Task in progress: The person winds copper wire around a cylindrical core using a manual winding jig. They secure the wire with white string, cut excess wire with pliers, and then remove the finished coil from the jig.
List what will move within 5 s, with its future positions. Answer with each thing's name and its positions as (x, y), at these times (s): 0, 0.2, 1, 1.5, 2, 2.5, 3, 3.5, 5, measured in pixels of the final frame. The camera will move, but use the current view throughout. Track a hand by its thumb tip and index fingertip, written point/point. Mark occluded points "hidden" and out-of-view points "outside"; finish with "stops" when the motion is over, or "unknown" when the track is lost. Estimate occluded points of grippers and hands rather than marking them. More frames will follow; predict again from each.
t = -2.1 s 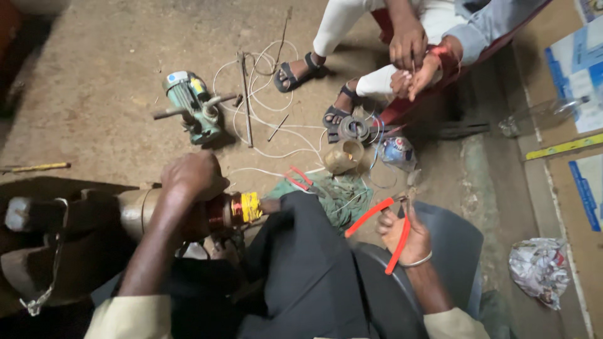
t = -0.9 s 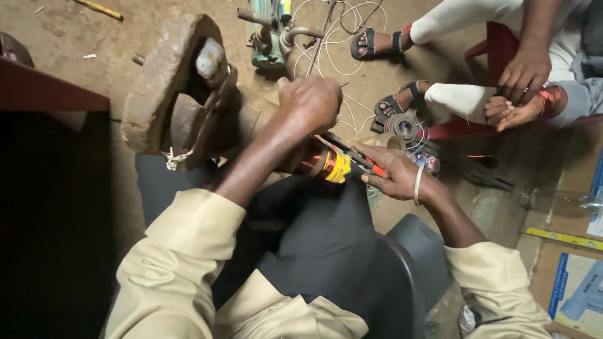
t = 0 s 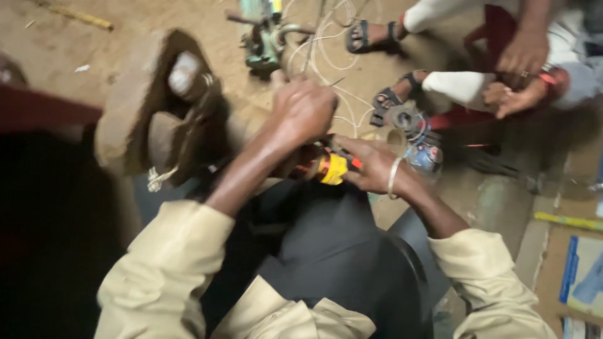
red-handled pliers: (349, 159) (341, 161) (332, 158) (328, 158) (327, 159) (328, 162) (341, 170) (344, 173) (331, 170)
wooden winding jig: (212, 124) (197, 131) (197, 127) (198, 124) (199, 123) (198, 124) (200, 128) (194, 128) (199, 134)
thick copper wire coil bundle: (303, 164) (295, 166) (291, 162) (290, 162) (291, 165) (287, 165) (295, 173) (294, 173) (286, 173)
left hand: (326, 106)/(323, 112) (323, 121)/(319, 117) (317, 120)/(311, 116) (315, 122)/(312, 119) (317, 120)/(314, 119) (314, 121)/(312, 121) (321, 128)/(316, 122) (319, 126)/(317, 121) (313, 126)/(314, 126)
right hand: (344, 174)/(335, 138) (336, 172)/(328, 137) (341, 169)/(325, 141) (336, 170)/(326, 144) (338, 173)/(326, 144) (338, 176)/(324, 144) (352, 187)/(333, 149) (340, 184)/(331, 154) (327, 177)/(328, 161)

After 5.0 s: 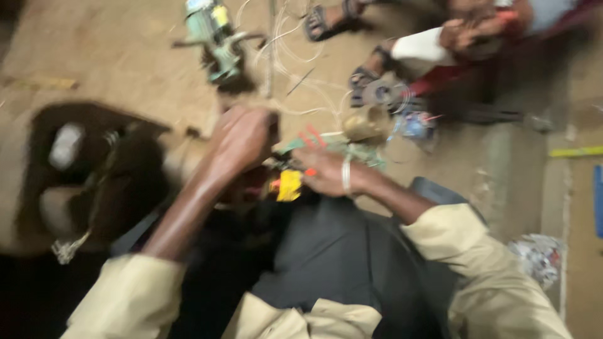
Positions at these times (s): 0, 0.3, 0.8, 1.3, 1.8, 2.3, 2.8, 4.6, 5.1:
red-handled pliers: (301, 169) (295, 169) (293, 169) (330, 167) (335, 170) (330, 158) (420, 179) hidden hidden
wooden winding jig: (155, 171) (155, 172) (155, 170) (174, 156) (180, 156) (169, 172) (174, 166) hidden (184, 137)
thick copper wire coil bundle: (254, 186) (251, 183) (251, 184) (274, 182) (276, 181) (259, 199) (259, 191) hidden (241, 137)
thin copper wire coil: hidden hidden hidden hidden hidden hidden hidden (232, 186) (266, 155)
left hand: (268, 132)/(271, 132) (275, 134)/(269, 134) (271, 134)/(267, 133) (286, 123)/(288, 125) (283, 118)/(285, 122) (270, 110)/(266, 103) (273, 104)/(255, 57) unknown
right hand: (300, 177)/(296, 162) (298, 180)/(298, 165) (303, 180)/(298, 166) (330, 183)/(318, 162) (323, 180)/(315, 160) (318, 173)/(304, 154) (406, 171)/(405, 146) (240, 190)/(234, 169) (269, 161)/(264, 151)

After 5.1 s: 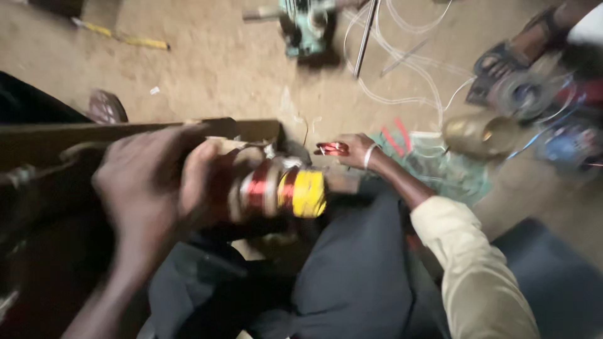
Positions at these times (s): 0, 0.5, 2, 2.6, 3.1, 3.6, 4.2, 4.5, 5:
wooden winding jig: (179, 188) (228, 89) (244, 130) (248, 126) (255, 132) (226, 128) (273, 117) (239, 118) (195, 133)
thick copper wire coil bundle: (256, 188) (316, 94) (319, 160) (329, 157) (344, 166) (319, 176) (344, 161) (312, 165) (271, 183)
thin copper wire coil: (331, 149) (374, 178) (272, 324) outside outside stops
left hand: (209, 143)/(198, 132) (276, 15)/(256, 32) (325, 104)/(308, 66) (323, 101)/(299, 89) (346, 110)/(326, 96) (309, 129)/(300, 114) (345, 113)/(330, 91) (316, 106)/(296, 83) (262, 131)/(244, 110)
right hand: (331, 159)/(329, 145) (396, 178)/(386, 153) (287, 296)/(256, 277) (273, 305)/(260, 276) (345, 295)/(344, 284) (351, 199)/(371, 182) (354, 178)/(386, 157) (340, 175)/(365, 158) (377, 161)/(382, 163)

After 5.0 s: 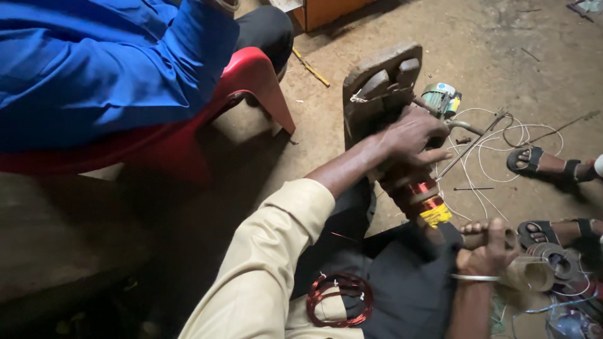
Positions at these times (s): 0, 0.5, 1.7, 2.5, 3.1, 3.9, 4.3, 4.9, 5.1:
wooden winding jig: (396, 137) (398, 139) (395, 163) (407, 164) (410, 163) (407, 161) (408, 167) (400, 155) (396, 152)
thick copper wire coil bundle: (417, 191) (426, 210) (419, 230) (436, 248) (448, 250) (449, 248) (452, 244) (441, 236) (431, 237)
short pipe piece: (490, 239) (467, 202) (462, 234) (472, 242) (482, 242) (481, 242) (485, 237) (465, 235) (457, 233)
left hand: (447, 157)/(437, 142) (440, 190)/(446, 166) (411, 216)/(455, 192) (448, 219)/(452, 191) (419, 213)/(454, 184) (434, 227)/(457, 203) (441, 206)/(463, 194) (428, 221)/(452, 186) (435, 202)/(447, 192)
right hand: (487, 220)/(488, 224) (454, 201)/(445, 177) (451, 242)/(440, 218) (451, 245)/(452, 238) (461, 241)/(460, 232) (459, 239)/(461, 231) (465, 235)/(465, 227) (447, 235)/(447, 220) (440, 230)/(442, 221)

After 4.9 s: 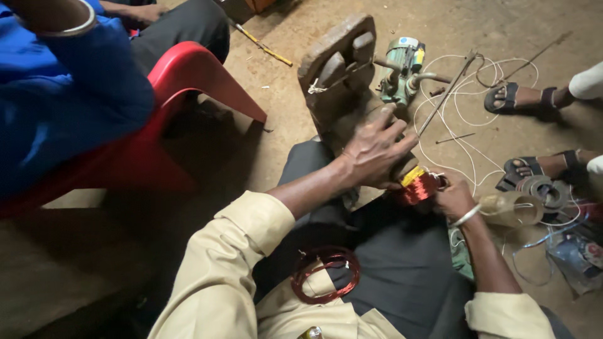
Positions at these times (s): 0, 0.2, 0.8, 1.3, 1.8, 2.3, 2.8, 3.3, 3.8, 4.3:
wooden winding jig: (353, 113) (349, 111) (348, 100) (354, 104) (336, 94) (335, 98) (356, 105) (381, 143) (368, 141) (372, 134)
thick copper wire coil bundle: (418, 189) (409, 192) (414, 179) (425, 202) (449, 252) (486, 333) (443, 297) (424, 294) (398, 285) (400, 285)
short pipe piece: (441, 183) (433, 182) (448, 183) (464, 190) (498, 256) outside (512, 321) (479, 315) (439, 300) (438, 300)
left hand: (395, 176)/(411, 135) (397, 155)/(406, 141) (397, 142)/(407, 128) (396, 143)/(414, 126) (394, 145)/(405, 99) (413, 145)/(413, 96) (429, 145)/(427, 107) (427, 155)/(440, 129) (403, 158)/(431, 121) (416, 149)/(438, 127)
right hand: (423, 186)/(422, 171) (416, 183)/(417, 174) (426, 184)/(429, 180) (444, 193)/(442, 186) (481, 255)/(478, 238) (517, 333)/(509, 302) (484, 325)/(482, 293) (456, 314)/(456, 289) (422, 296)/(423, 279) (422, 296)/(423, 278)

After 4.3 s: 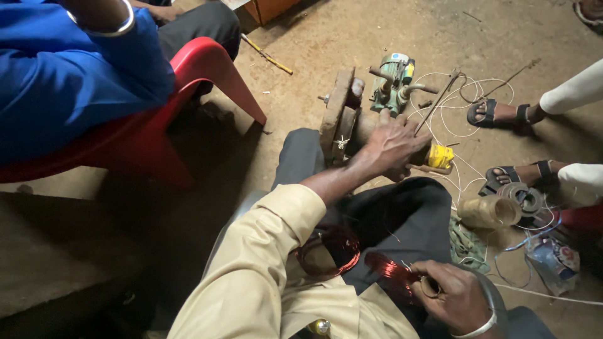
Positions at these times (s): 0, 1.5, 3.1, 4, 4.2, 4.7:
wooden winding jig: (369, 134) (361, 148) stops
thick copper wire coil bundle: (394, 274) (400, 263) (416, 236) (356, 236) (349, 227) (325, 210)
thin copper wire coil: (329, 252) (329, 252) (329, 252) (329, 252) (329, 252) (306, 262)
short pipe piece: (430, 286) (433, 266) hidden hidden hidden hidden
left hand: (408, 152)/(428, 132) (405, 267)/(400, 247) (398, 264)/(388, 243) (299, 198)/(314, 210) (294, 193)/(310, 205) (293, 194)/(304, 201)
right hand: (415, 284)/(416, 266) (409, 263)/(416, 248) (455, 318)/(499, 272) (323, 244)/(319, 228) (330, 244)/(319, 226) (323, 234)/(317, 218)

